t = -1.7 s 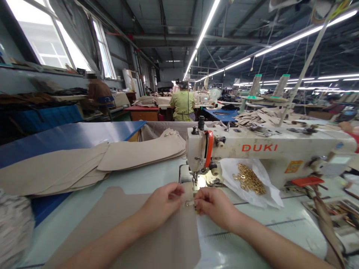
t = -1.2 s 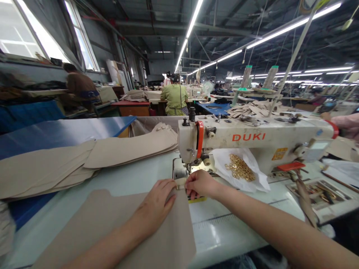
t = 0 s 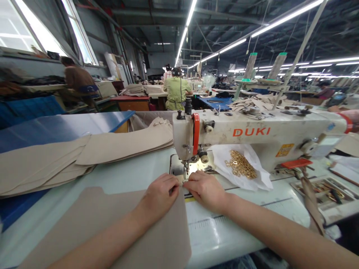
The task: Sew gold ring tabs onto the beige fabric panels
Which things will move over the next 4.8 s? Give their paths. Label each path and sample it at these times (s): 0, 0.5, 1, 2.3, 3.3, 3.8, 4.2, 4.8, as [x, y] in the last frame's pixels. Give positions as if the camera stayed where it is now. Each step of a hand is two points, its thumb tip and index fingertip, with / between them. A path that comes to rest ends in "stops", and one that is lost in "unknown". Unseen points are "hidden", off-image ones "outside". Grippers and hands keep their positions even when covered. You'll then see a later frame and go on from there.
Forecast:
beige fabric panel: [118, 230] [119, 229] [117, 227] [117, 221] [117, 226] [119, 223] [134, 208] [136, 199]
left hand: [176, 186]/[180, 192] [176, 185]/[180, 191] [177, 185]/[180, 190] [180, 183]/[181, 189] [179, 186]/[182, 191] [180, 184]/[184, 189] [186, 174]/[189, 177] [185, 171]/[189, 173]
right hand: [188, 188]/[185, 191] [187, 188]/[185, 191] [191, 205]/[188, 203] [180, 210]/[184, 210] [181, 199]/[182, 199] [183, 196]/[184, 195] [189, 185]/[189, 185] [190, 182]/[188, 181]

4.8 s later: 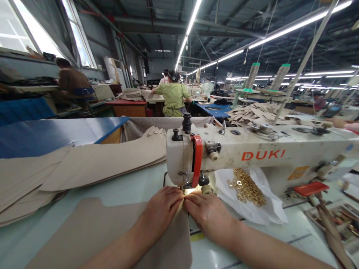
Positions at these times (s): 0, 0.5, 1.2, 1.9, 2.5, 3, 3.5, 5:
beige fabric panel: [118, 238] [119, 235] [113, 258] [113, 251] [115, 240] [118, 238] [117, 239] [116, 123]
left hand: [182, 198]/[187, 200] [183, 196]/[187, 199] [182, 199]/[187, 201] [179, 205]/[186, 199] [178, 203]/[185, 199] [178, 202]/[186, 197] [179, 201]/[186, 196] [98, 141]/[115, 128]
right hand: [188, 211]/[185, 210] [187, 210]/[184, 208] [188, 217]/[185, 213] [187, 219]/[186, 217] [185, 215]/[187, 214] [186, 214]/[187, 212] [187, 214]/[186, 213] [177, 255]/[168, 245]

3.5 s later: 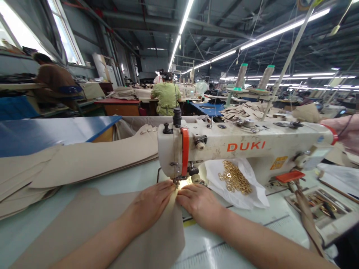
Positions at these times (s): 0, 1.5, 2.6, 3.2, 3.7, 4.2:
beige fabric panel: [111, 228] [109, 119] [89, 165] stops
beige fabric panel: [16, 176] [16, 176] outside outside [83, 261] [91, 261]
left hand: [171, 192]/[178, 188] [89, 137]/[106, 124] outside outside [158, 235]/[158, 215] [112, 245]/[120, 214]
right hand: [179, 205]/[178, 204] [168, 235]/[160, 229] unknown

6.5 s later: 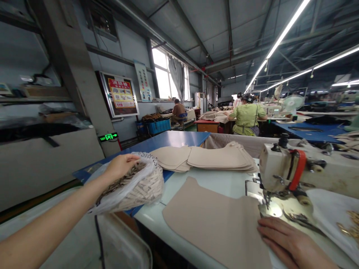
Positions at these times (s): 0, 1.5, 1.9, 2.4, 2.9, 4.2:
small gold ring: hidden hidden hidden hidden [340, 218] [264, 208]
left hand: [140, 161]/[139, 161] [246, 195]/[248, 193] [247, 195]/[247, 193] [248, 196]/[248, 196] [251, 199]/[250, 199] [252, 202]/[254, 206]
right hand: [265, 241]/[255, 231] [347, 220]/[342, 225] [339, 217]/[340, 226] [336, 216]/[333, 221] [335, 215]/[332, 217] [264, 209]/[263, 211]

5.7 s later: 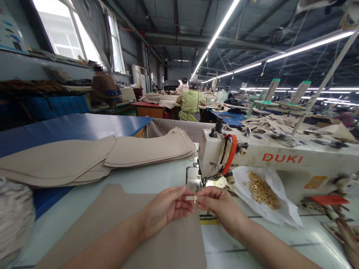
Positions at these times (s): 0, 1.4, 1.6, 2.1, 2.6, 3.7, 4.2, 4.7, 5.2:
beige fabric panel: [134, 232] [134, 232] [134, 232] [134, 232] [134, 232] [134, 232] [134, 232] [134, 232] [127, 244]
small beige fabric tab: [190, 198] [194, 207] [195, 205] [194, 206] [195, 206] [197, 205] [196, 201] [199, 199] hidden
small gold ring: [195, 198] [195, 207] [194, 205] [195, 206] [194, 206] [193, 205] [192, 204] hidden hidden
left hand: [191, 189]/[194, 195] [193, 208]/[191, 206] [193, 207]/[191, 205] [194, 207]/[191, 206] [193, 206]/[193, 207] [187, 200]/[191, 195] [191, 208]/[195, 204] [196, 206]/[198, 213] [196, 205]/[199, 213]
right hand: [197, 199]/[197, 198] [201, 208]/[199, 212] [201, 207]/[201, 212] [200, 208]/[199, 213] [197, 207]/[198, 212] [204, 209]/[202, 210] [199, 206]/[202, 208] [199, 206]/[201, 205] [215, 224]/[211, 227]

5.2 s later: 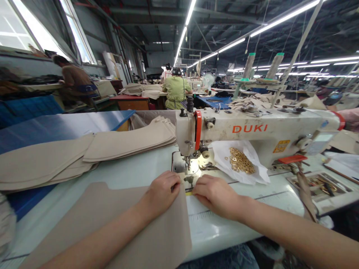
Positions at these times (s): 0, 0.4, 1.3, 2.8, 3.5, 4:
beige fabric panel: [119, 226] [118, 224] [119, 224] [118, 226] [131, 211] [135, 202]
left hand: [178, 183]/[181, 188] [179, 183]/[181, 188] [181, 181]/[183, 187] [179, 183]/[183, 187] [185, 172]/[189, 176] [187, 166]/[190, 170]
right hand: [195, 194]/[193, 198] [183, 203]/[186, 202] [183, 201]/[182, 205] [182, 198]/[184, 197] [190, 189]/[191, 187] [190, 181]/[190, 180]

